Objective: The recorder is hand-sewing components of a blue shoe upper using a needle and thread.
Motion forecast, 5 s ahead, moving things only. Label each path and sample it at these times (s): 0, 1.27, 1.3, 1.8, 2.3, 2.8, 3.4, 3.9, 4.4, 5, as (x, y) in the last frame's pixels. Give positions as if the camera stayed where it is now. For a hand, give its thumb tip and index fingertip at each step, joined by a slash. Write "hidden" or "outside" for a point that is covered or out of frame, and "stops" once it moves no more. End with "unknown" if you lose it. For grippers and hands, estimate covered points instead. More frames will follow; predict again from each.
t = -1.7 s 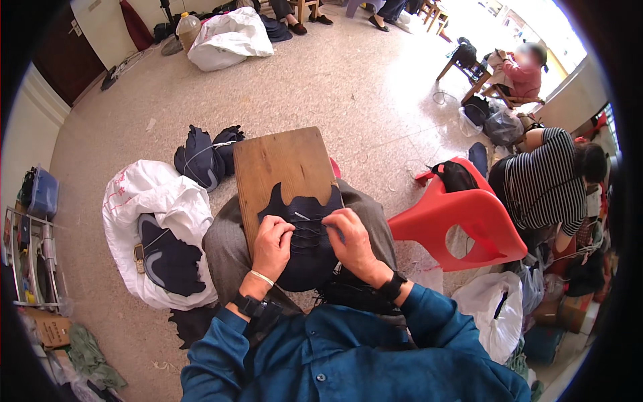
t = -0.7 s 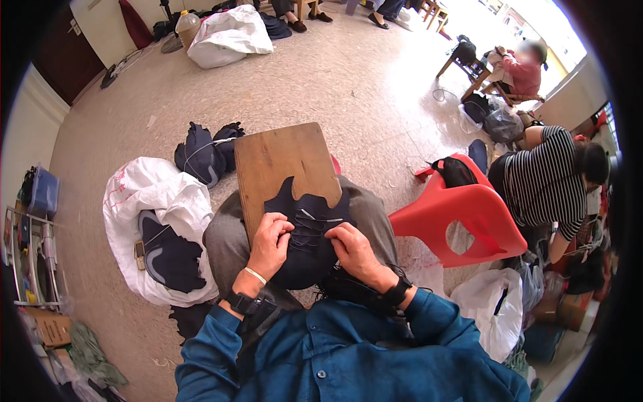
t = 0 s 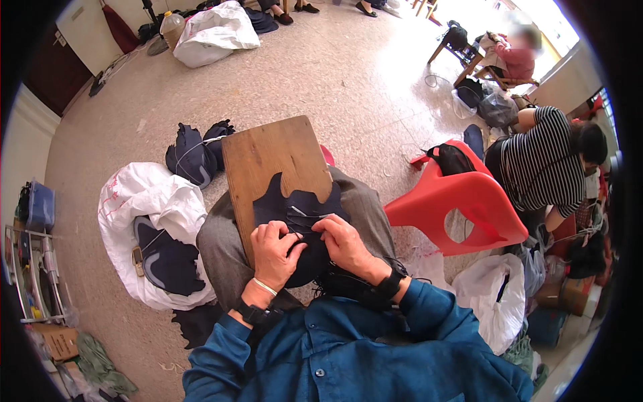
left hand: (303, 246)/(298, 240) (290, 255)/(285, 252) (290, 253)/(285, 251) (279, 250)/(279, 246) (279, 251)/(279, 240) (294, 248)/(293, 242) (281, 244)/(278, 240) (288, 245)/(286, 242) (281, 246)/(279, 244) (287, 242)/(279, 233)
right hand: (325, 234)/(317, 228) (324, 238)/(309, 227) (324, 238)/(309, 227) (313, 253)/(313, 247) (299, 265)/(303, 261) (318, 257)/(318, 250) (316, 254)/(319, 240) (317, 253)/(319, 240) (317, 243)/(317, 237) (320, 228)/(319, 224)

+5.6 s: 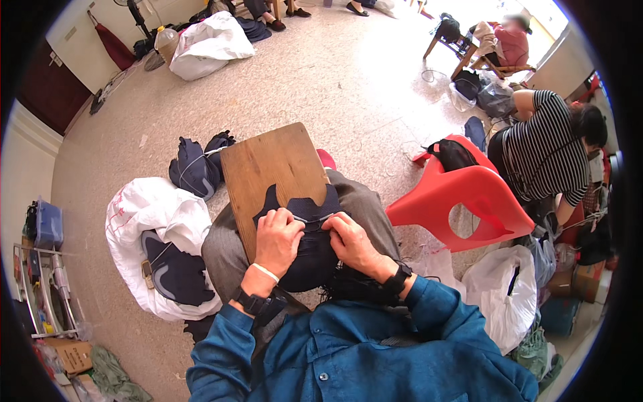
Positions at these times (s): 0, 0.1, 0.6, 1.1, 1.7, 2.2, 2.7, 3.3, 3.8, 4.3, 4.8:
left hand: (301, 233)/(300, 228) (305, 234)/(305, 229) (284, 231)/(282, 229) (290, 234)/(286, 225) (294, 240)/(286, 224) (292, 235)/(285, 223) (310, 228)/(313, 218) (294, 204)/(292, 199) (282, 210)/(287, 211) (284, 213)/(285, 209) (310, 211)/(306, 210)
right hand: (332, 233)/(327, 226) (334, 234)/(327, 226) (335, 236)/(326, 227) (323, 220)/(319, 211) (329, 225)/(329, 219) (331, 223)/(331, 219) (319, 228)/(319, 220) (316, 228)/(314, 219) (308, 224)/(312, 223) (309, 229)/(310, 225) (326, 245)/(319, 234)

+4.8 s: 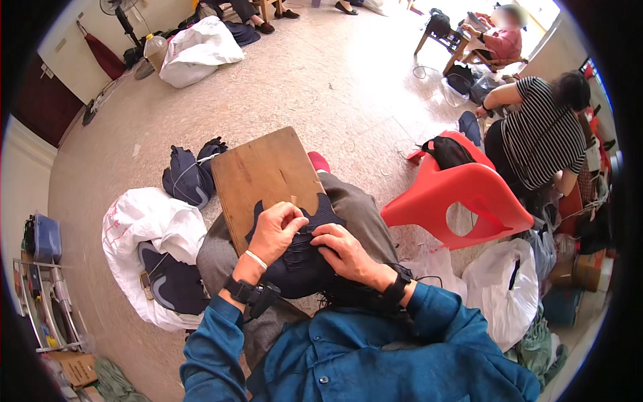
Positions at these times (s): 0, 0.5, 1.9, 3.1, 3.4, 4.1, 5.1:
navy blue shoe upper: (297, 251) (294, 251) (307, 256) stops
left hand: (304, 217)/(300, 217) (278, 210)/(284, 209) (301, 232)/(302, 227) (301, 228)/(300, 226) (301, 232)/(301, 229) stops
right hand: (322, 251)/(314, 240) (300, 235)/(305, 230) (313, 201)/(319, 195) (315, 218)/(311, 217) (315, 218)/(311, 217) (314, 222)/(312, 224) (312, 224)/(311, 226)

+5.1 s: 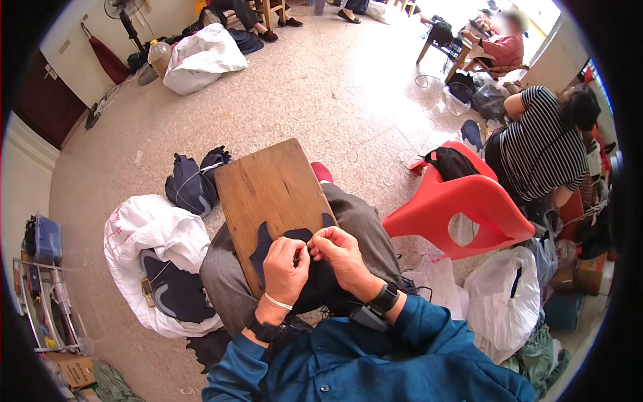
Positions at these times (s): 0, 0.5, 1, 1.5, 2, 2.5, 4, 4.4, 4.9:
left hand: (303, 246)/(302, 247) (303, 249)/(300, 245) (304, 249)/(304, 249) (305, 247)/(303, 244) (299, 251)/(301, 248) (304, 254)/(304, 254) (304, 255)/(301, 255) (307, 257)/(305, 253) (301, 262)/(298, 258)
right hand: (315, 237)/(315, 239) (316, 234)/(315, 236) (313, 238)/(313, 240) (311, 242)/(309, 243) (328, 260)/(324, 243) (327, 264)/(324, 244) unknown

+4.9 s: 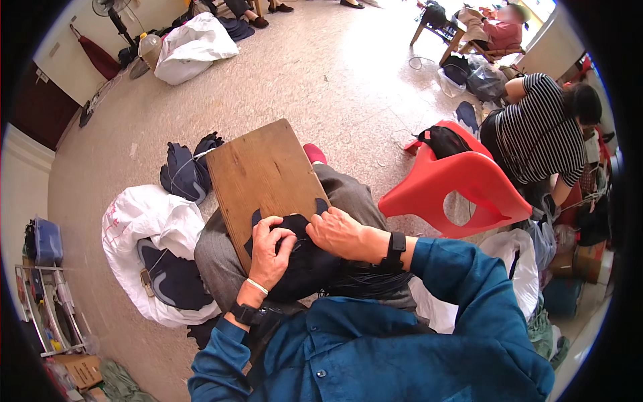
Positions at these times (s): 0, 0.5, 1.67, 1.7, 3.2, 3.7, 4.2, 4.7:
navy blue shoe upper: (299, 255) (286, 228) (290, 231) (290, 231) (287, 232) stops
left hand: (293, 242)/(291, 237) (278, 207)/(275, 200) (289, 212)/(289, 210) (289, 212)/(289, 210) (282, 216)/(278, 215) (246, 207)/(248, 203) (270, 216)/(267, 216) (265, 210)/(262, 211)
right hand: (319, 236)/(321, 231) (300, 211)/(303, 205) (311, 219)/(312, 210) (311, 218)/(312, 209) (316, 224)/(322, 219) (308, 236)/(308, 232) (307, 221)/(301, 217) (302, 224)/(302, 219)

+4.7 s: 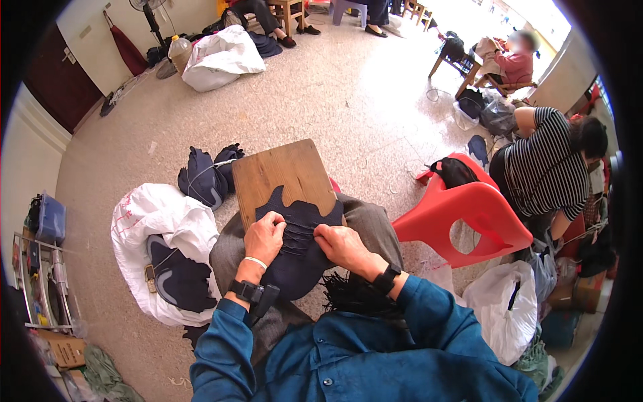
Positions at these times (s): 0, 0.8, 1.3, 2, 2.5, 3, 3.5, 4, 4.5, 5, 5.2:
left hand: (283, 221)/(280, 222) (275, 219)/(276, 219) (284, 223)/(280, 219) (281, 225)/(280, 220) (285, 226)/(280, 221) (287, 227)/(281, 220) (285, 238)/(281, 238) (285, 236)/(281, 236) (269, 246)/(277, 248) (291, 275)/(307, 273) (288, 274)/(302, 271)
right hand: (317, 238)/(318, 234) (311, 241)/(313, 236) (313, 241)/(314, 237) (314, 233)/(316, 230) (312, 242)/(314, 235) (314, 240)/(318, 238) (314, 238)/(316, 235) (315, 236)/(316, 234) (326, 232)/(318, 231) (307, 287)/(304, 284) (299, 295)/(297, 289)

